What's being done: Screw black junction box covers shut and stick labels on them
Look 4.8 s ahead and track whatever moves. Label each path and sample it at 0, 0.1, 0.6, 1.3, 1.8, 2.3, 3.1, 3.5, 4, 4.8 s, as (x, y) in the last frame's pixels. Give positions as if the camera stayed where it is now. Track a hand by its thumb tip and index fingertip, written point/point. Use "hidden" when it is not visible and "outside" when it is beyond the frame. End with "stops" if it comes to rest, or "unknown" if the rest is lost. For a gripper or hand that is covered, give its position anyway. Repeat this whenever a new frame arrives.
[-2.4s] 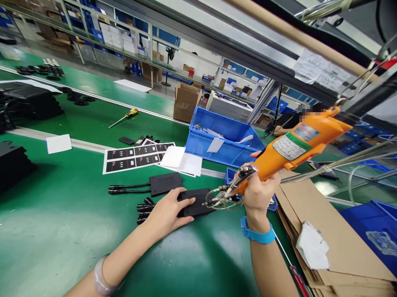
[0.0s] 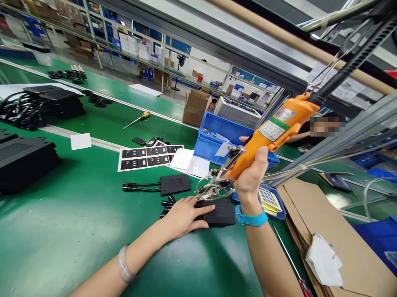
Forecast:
orange electric screwdriver: (270, 136) (267, 136) (263, 141) (314, 142) (290, 151) (294, 162) (322, 158) (309, 166) (312, 177) (299, 152)
black junction box with cables: (215, 212) (215, 212) (215, 212) (214, 212) (212, 211) (213, 210) (176, 181) stops
left hand: (207, 226)/(214, 207) (208, 226)/(214, 207) (207, 227)/(214, 207) (208, 223)/(208, 203) (210, 222)/(211, 202) (207, 222)/(211, 202) (197, 209)/(200, 193) (204, 225)/(209, 209) (203, 224)/(209, 209) (200, 226)/(209, 209)
right hand: (267, 147)/(243, 141) (265, 148)/(241, 143) (257, 153)/(237, 151) (310, 161)/(271, 144) (240, 171)/(246, 169) (245, 177)/(250, 174) (282, 170)/(285, 162) (270, 178)/(275, 169) (271, 186)/(275, 181) (296, 163)/(272, 151)

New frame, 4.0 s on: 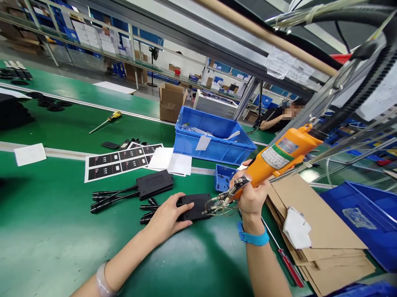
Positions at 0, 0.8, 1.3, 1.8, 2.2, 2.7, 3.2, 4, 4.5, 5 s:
orange electric screwdriver: (274, 158) (262, 137) (256, 140) (290, 120) (230, 131) (221, 132) (269, 124) (244, 149) (263, 151) (295, 136)
black junction box with cables: (195, 207) (197, 207) (197, 207) (196, 207) (195, 208) (194, 208) (196, 208) (196, 207) (193, 205) (155, 178)
left hand: (187, 221)/(192, 205) (185, 223)/(192, 205) (184, 224)/(192, 205) (187, 225)/(192, 205) (187, 224)/(194, 205) (187, 225)/(193, 205) (187, 221)/(193, 204) (190, 218)/(190, 204) (186, 216)/(186, 194) (150, 191)/(145, 171)
right hand: (240, 173)/(245, 167) (260, 147)/(240, 139) (255, 153)/(235, 150) (284, 141)/(255, 125) (227, 142)/(210, 134) (196, 152)/(202, 147) (223, 146)/(231, 134) (208, 169)/(215, 160) (226, 167)/(232, 156) (257, 155)/(261, 152)

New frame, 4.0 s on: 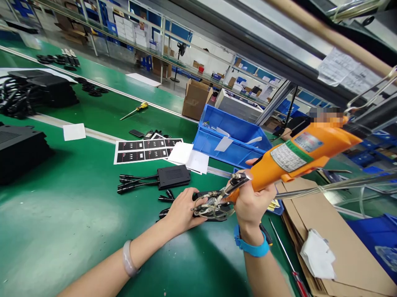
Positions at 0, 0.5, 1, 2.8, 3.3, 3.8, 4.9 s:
orange electric screwdriver: (288, 158) (316, 165) (360, 154) hidden (288, 153) (286, 158) (263, 146)
black junction box with cables: (211, 206) (209, 205) (175, 171) stops
left hand: (204, 216)/(206, 202) (201, 214)/(204, 192) (170, 182)/(168, 163) (196, 221)/(205, 205) (195, 221)/(204, 206) (193, 222)/(204, 206) (202, 222)/(210, 206)
right hand: (241, 173)/(249, 164) (264, 174)/(270, 164) (301, 167)/(304, 165) unknown

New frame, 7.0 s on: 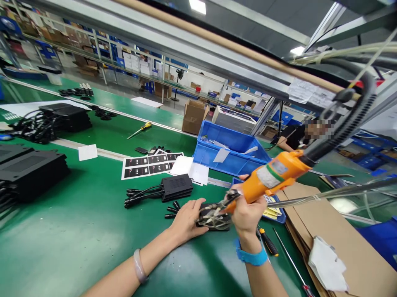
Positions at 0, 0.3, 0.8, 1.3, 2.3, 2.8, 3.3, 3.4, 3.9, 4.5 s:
orange electric screwdriver: (268, 178) (328, 156) (279, 161) (269, 164) hidden hidden (288, 161) (279, 167) (270, 175) (282, 179)
black junction box with cables: hidden (213, 219) (214, 219) (215, 218) hidden hidden (207, 214) stops
right hand: (238, 185)/(242, 185) (282, 171)/(287, 162) (267, 166)/(260, 160) (258, 168)/(252, 165) unknown

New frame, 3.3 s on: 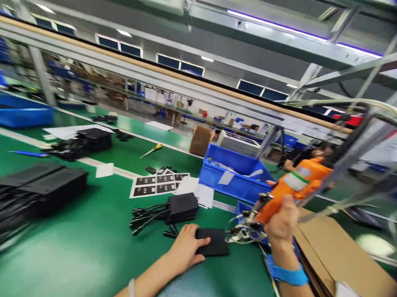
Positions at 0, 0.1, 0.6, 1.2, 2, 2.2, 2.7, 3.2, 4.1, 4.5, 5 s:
orange electric screwdriver: (290, 186) (282, 193) (274, 200) (286, 205) (248, 186) (241, 185) (277, 184) (255, 199) (270, 209) (295, 185) (262, 165)
black junction box with cables: (183, 216) (183, 216) (183, 216) (183, 216) (183, 216) (183, 216) (183, 216) (183, 216) (183, 216) (183, 216) (186, 226)
black junction box with cables: (183, 211) (183, 211) (183, 211) (183, 211) (183, 211) (183, 211) (183, 211) (183, 211) (183, 211) (183, 211) (186, 222)
black junction box with cables: (183, 206) (183, 206) (183, 206) (183, 206) (183, 206) (183, 206) (183, 206) (183, 206) (183, 206) (183, 206) (187, 218)
black junction box with cables: (182, 201) (182, 201) (182, 201) (182, 201) (182, 201) (182, 201) (182, 201) (182, 201) (182, 201) (182, 201) (187, 215)
black junction box with cables: (212, 242) (212, 242) (213, 240) (214, 242) (221, 246) (220, 245) (220, 246) (218, 241) (197, 213) (186, 199) (190, 211)
left hand: (203, 263)/(210, 240) (201, 261)/(210, 240) (200, 258)/(211, 240) (202, 257)/(213, 240) (208, 261)/(220, 244) (208, 262)/(220, 244) (207, 258)/(219, 243) (211, 262)/(214, 228) unknown
right hand: (287, 195)/(269, 187) (281, 198)/(265, 189) (268, 208)/(257, 199) (280, 212)/(266, 199) (245, 192)/(234, 190) (239, 191)/(230, 190) (270, 194)/(255, 183) (253, 205)/(243, 193) (267, 218)/(252, 205) (300, 194)/(273, 181) (259, 207)/(260, 196)

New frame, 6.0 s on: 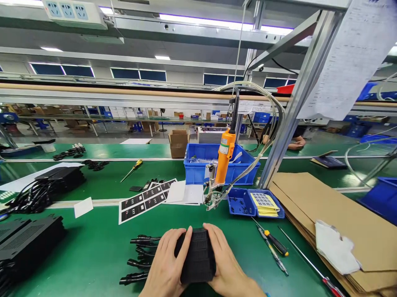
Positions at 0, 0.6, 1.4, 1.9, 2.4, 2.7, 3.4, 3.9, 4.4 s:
black junction box with cables: (197, 237) (206, 247) (208, 245) (187, 247) (166, 249) (154, 250) (141, 262) (141, 262) (145, 261)
black junction box with cables: (197, 246) (214, 248) (215, 245) (201, 249) (184, 254) (178, 254) (174, 255) (169, 251) (169, 251)
black junction box with cables: (197, 255) (219, 247) (220, 247) (210, 250) (201, 254) (199, 255) (205, 257) (203, 255) (193, 255)
black junction box with cables: (197, 265) (226, 247) (227, 247) (222, 252) (218, 258) (220, 257) (226, 248) (224, 249) (222, 252)
black junction box with cables: (197, 275) (235, 247) (235, 246) (238, 256) (241, 266) (243, 272) (257, 247) (246, 245) (245, 248)
left hand: (184, 263)/(190, 230) (199, 231)/(229, 248) (208, 241)/(205, 235) unknown
right hand: (202, 275)/(203, 225) (281, 272)/(252, 228) (225, 274)/(225, 246) unknown

